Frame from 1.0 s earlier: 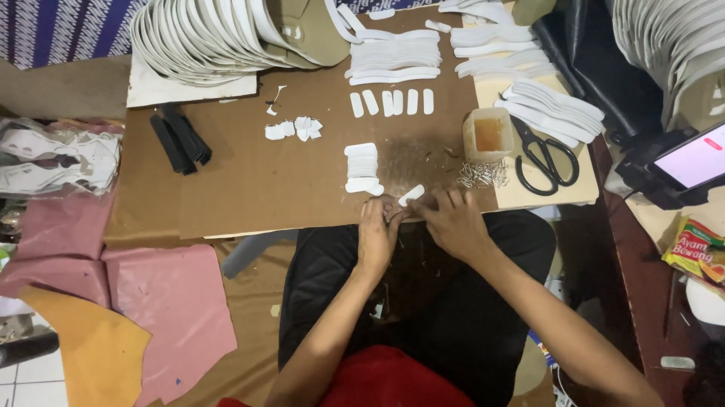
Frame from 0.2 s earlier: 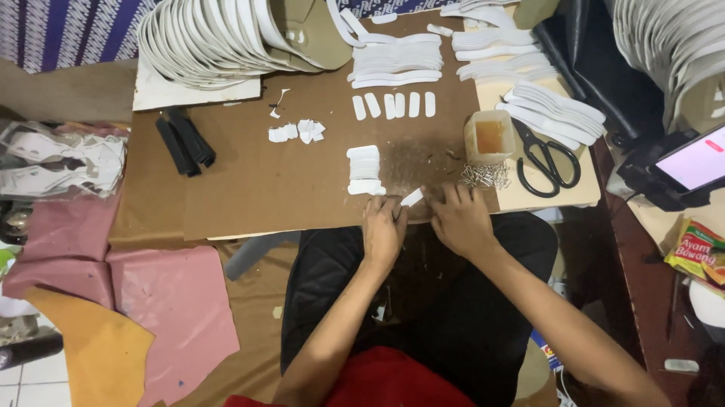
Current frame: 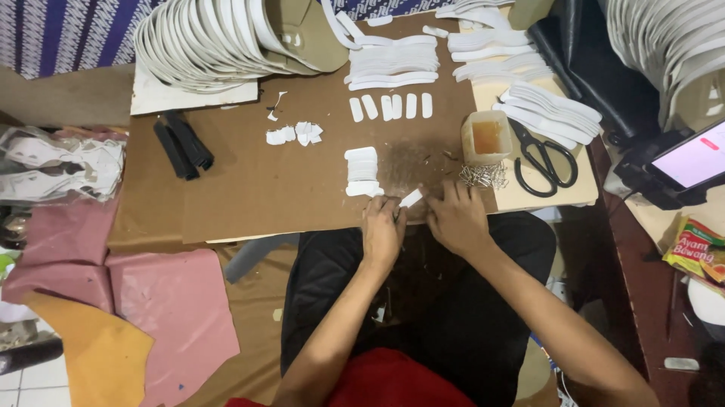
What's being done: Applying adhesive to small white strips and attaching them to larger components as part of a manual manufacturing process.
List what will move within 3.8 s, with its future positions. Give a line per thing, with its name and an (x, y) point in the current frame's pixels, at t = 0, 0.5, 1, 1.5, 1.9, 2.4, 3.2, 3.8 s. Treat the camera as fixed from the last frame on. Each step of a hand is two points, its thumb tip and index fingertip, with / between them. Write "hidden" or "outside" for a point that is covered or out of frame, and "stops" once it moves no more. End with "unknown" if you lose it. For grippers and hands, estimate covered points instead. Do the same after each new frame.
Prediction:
small white strip: (411, 199) (415, 197) (426, 187) (429, 133) (445, 105) stops
left hand: (406, 208)/(403, 203) (405, 206)/(403, 203) (418, 196)/(413, 193) (403, 188)/(399, 183) (360, 203)/(362, 206) (358, 199)/(359, 192) (358, 196)/(352, 190) (352, 194)/(349, 198)
right hand: (431, 212)/(430, 200) (439, 207)/(455, 194) (438, 185)/(446, 180) (435, 130)/(459, 113) (453, 106)/(460, 84) (452, 96)/(448, 80) (484, 168)/(495, 145) (484, 151)/(492, 153)

